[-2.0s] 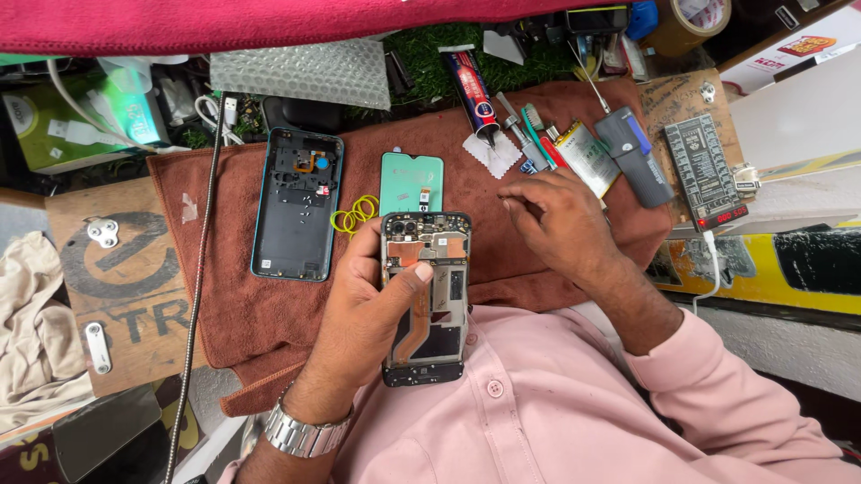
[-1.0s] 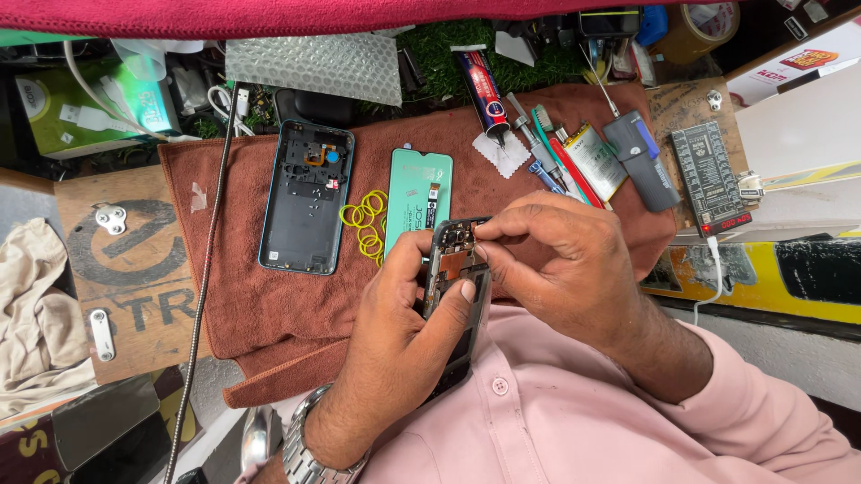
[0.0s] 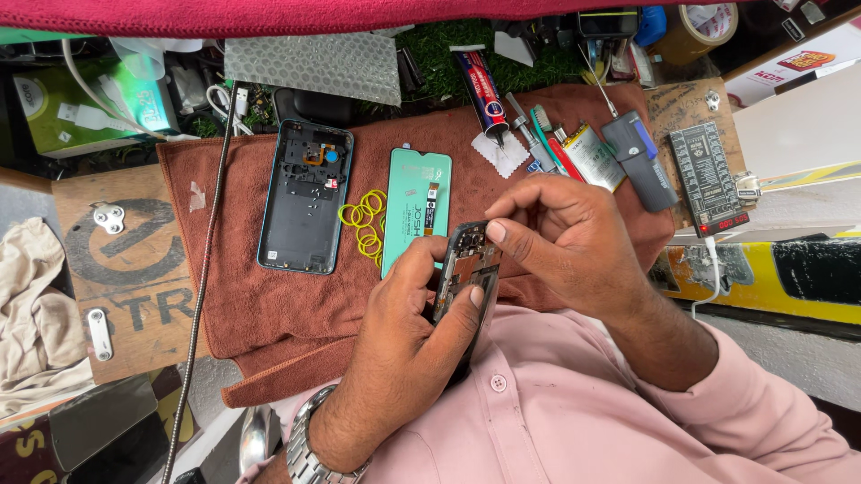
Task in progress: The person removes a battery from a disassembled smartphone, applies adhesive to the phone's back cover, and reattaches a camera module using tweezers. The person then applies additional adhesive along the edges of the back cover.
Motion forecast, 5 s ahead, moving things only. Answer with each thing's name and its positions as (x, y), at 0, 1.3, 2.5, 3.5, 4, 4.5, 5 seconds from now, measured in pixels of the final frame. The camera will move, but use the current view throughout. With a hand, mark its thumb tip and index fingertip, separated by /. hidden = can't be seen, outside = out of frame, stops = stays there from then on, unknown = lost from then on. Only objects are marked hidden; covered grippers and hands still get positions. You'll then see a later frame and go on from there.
black and silver smartphone chassis: (465, 288) (473, 321) (446, 311) (322, 340) (321, 351) (335, 350) (367, 311)
red and blue No.7000 glue tube: (482, 90) (482, 90) (482, 90) (482, 90) (482, 90) (474, 76) (557, 184)
left hand: (477, 290)/(467, 262) (463, 290)/(453, 282) (437, 263)/(438, 244) (256, 246)/(328, 209) (252, 276)/(350, 227) (275, 270)/(368, 225) (269, 235)/(377, 187)
right hand: (500, 232)/(493, 217) (501, 267)/(485, 249) (474, 286)/(468, 271) (526, 215)/(526, 197) (557, 161)/(563, 138) (463, 99)/(490, 42) (555, 168)/(539, 187)

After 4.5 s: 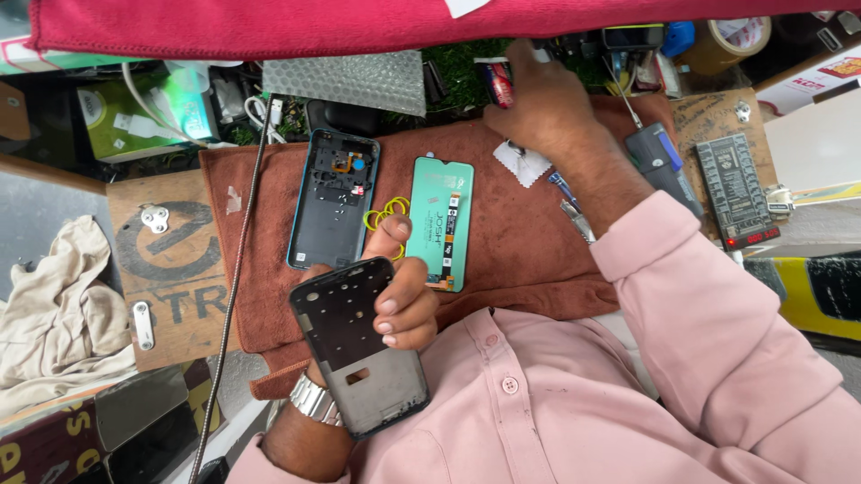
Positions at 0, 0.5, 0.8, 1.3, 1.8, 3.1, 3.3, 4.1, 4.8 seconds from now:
black and silver smartphone chassis: (361, 350) (391, 314) (413, 296) (569, 370) (566, 371) (569, 369) (570, 371) (570, 371) (554, 366)
red and blue No.7000 glue tube: (500, 89) (581, 196) (614, 209) (721, 302) (699, 378) (746, 370) (749, 376) (744, 369) (673, 377)
left hand: (308, 272)/(395, 232) (303, 239)/(404, 195) (356, 254)/(365, 190) (542, 351)/(523, 261) (537, 343)/(515, 265) (519, 309)/(512, 302) (519, 315)/(508, 307) (521, 322)/(517, 319) (520, 323)/(495, 315)
right hand: (490, 111)/(518, 55) (580, 179)/(562, 199) (626, 175)/(585, 207) (708, 305)/(640, 256) (651, 385)/(630, 295) (704, 396)/(666, 298) (708, 406)/(666, 299) (690, 394)/(662, 300) (597, 376)/(609, 299)

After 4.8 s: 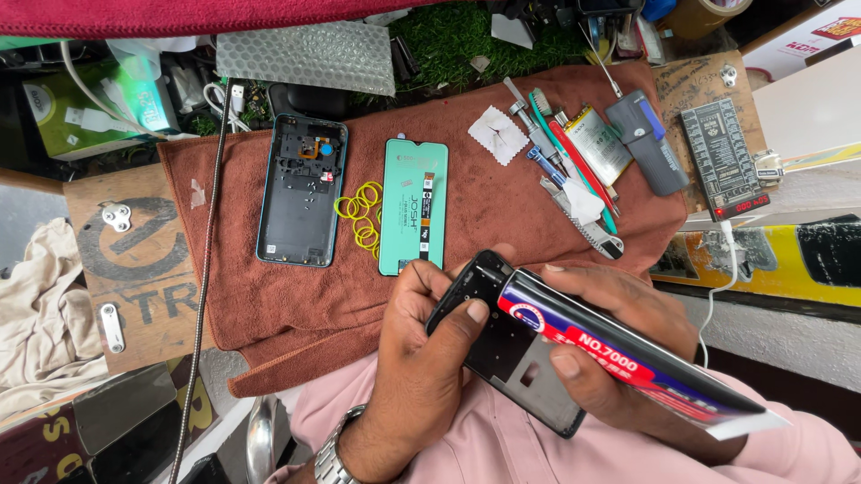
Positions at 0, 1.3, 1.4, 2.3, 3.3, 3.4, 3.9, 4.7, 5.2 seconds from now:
red and blue No.7000 glue tube: (619, 350) (607, 353) (606, 353) (610, 350) (617, 344) (617, 343) (620, 339) (625, 345) (609, 367)
right hand: (554, 353)/(567, 274) (542, 351)/(551, 279) (542, 349)/(550, 279) (545, 348)/(553, 276) (551, 337)/(558, 266) (552, 336)/(558, 264) (553, 333)/(557, 261) (558, 342)/(564, 265) (543, 374)/(546, 288)

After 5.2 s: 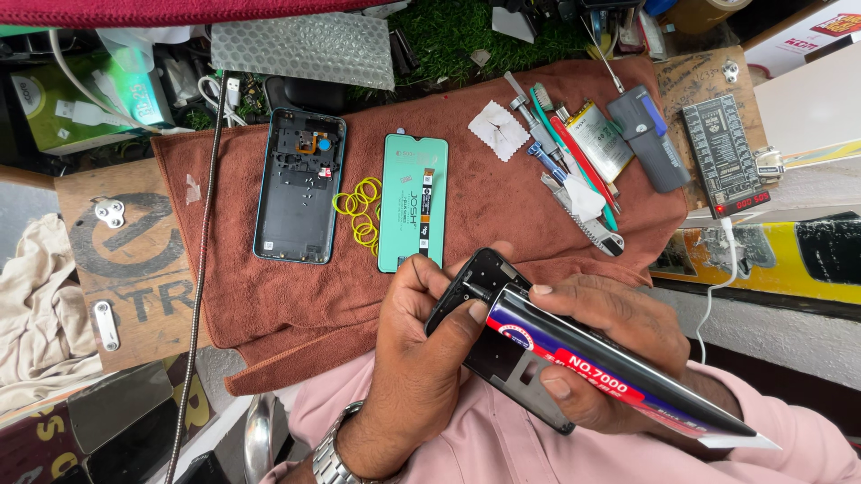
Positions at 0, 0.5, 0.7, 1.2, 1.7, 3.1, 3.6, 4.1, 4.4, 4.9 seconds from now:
black and silver smartphone chassis: (513, 346) (509, 344) (508, 344) (508, 345) (511, 340) (530, 338) stops
red and blue No.7000 glue tube: (611, 366) (603, 360) (601, 358) (603, 361) (624, 375) (602, 397) stops
left hand: (479, 304)/(454, 290) (477, 303)/(452, 289) (477, 300)/(451, 288) (478, 302)/(452, 288) (479, 302)/(453, 290) (434, 282)/(457, 295) (434, 282)/(460, 294) (438, 278)/(459, 292) stops
right hand: (544, 374)/(547, 286) (535, 367)/(540, 281) (535, 364)/(538, 279) (539, 364)/(539, 282) (565, 371)/(592, 275) (542, 399)/(551, 316) (545, 399)/(549, 315) (546, 396)/(550, 312) (544, 398)/(547, 314) (543, 399)/(544, 313)

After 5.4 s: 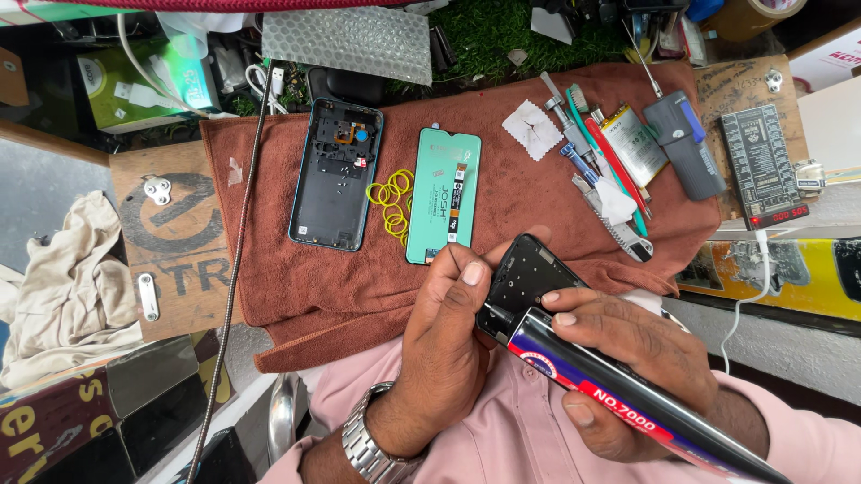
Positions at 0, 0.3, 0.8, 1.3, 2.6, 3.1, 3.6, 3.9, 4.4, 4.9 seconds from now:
black and silver smartphone chassis: (556, 332) (555, 331) (558, 332) (560, 332) (559, 331) (573, 333) (555, 338) (563, 316) (529, 289) (528, 301)
red and blue No.7000 glue tube: (632, 397) (633, 391) (634, 399) (635, 400) (644, 404) (677, 375) (573, 404) outside (741, 286) (703, 279)
left hand: (471, 263)/(489, 282) (472, 261)/(489, 279) (475, 262)/(492, 280) (477, 262)/(492, 280) (476, 259)/(489, 278) (489, 272)/(495, 278) (482, 255)/(559, 277) (437, 234)/(537, 243) (459, 282)/(542, 209) (484, 262)/(546, 228)
right hand: (568, 399)/(573, 316) (568, 397)/(573, 315) (570, 399)/(573, 322) (573, 402)/(573, 323) (581, 406)/(575, 331) (644, 420)/(676, 305) (581, 439)/(599, 405) outside (697, 300)/(681, 215) (643, 267)/(645, 202)

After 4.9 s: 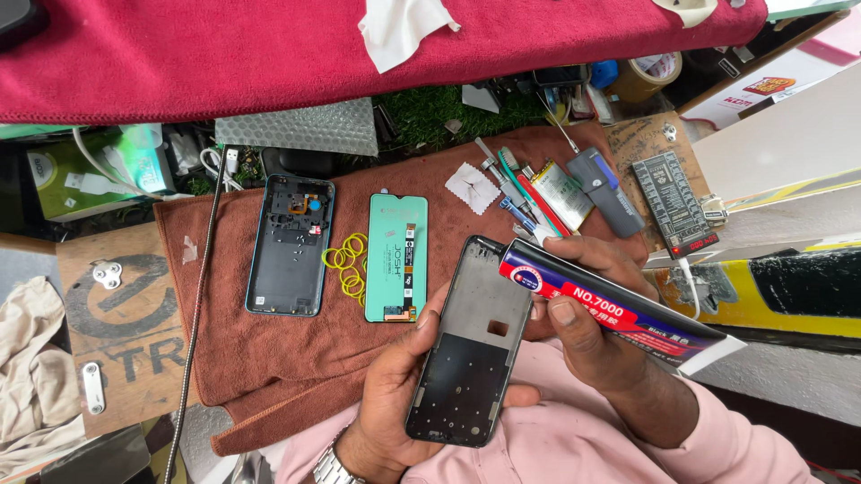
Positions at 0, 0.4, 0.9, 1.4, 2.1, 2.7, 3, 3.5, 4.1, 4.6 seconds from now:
red and blue No.7000 glue tube: (608, 304) (603, 303) (599, 304) (596, 305) (595, 303) (601, 298) (599, 296) (602, 299) (606, 300) (591, 299)
right hand: (558, 300)/(556, 243) (556, 301)/(556, 243) (551, 304)/(549, 248) (551, 306)/(538, 251) (550, 302)/(542, 250) (556, 295)/(549, 242) (554, 294)/(547, 241) (555, 293)/(549, 242) (557, 294)/(551, 244) (545, 302)/(536, 248)

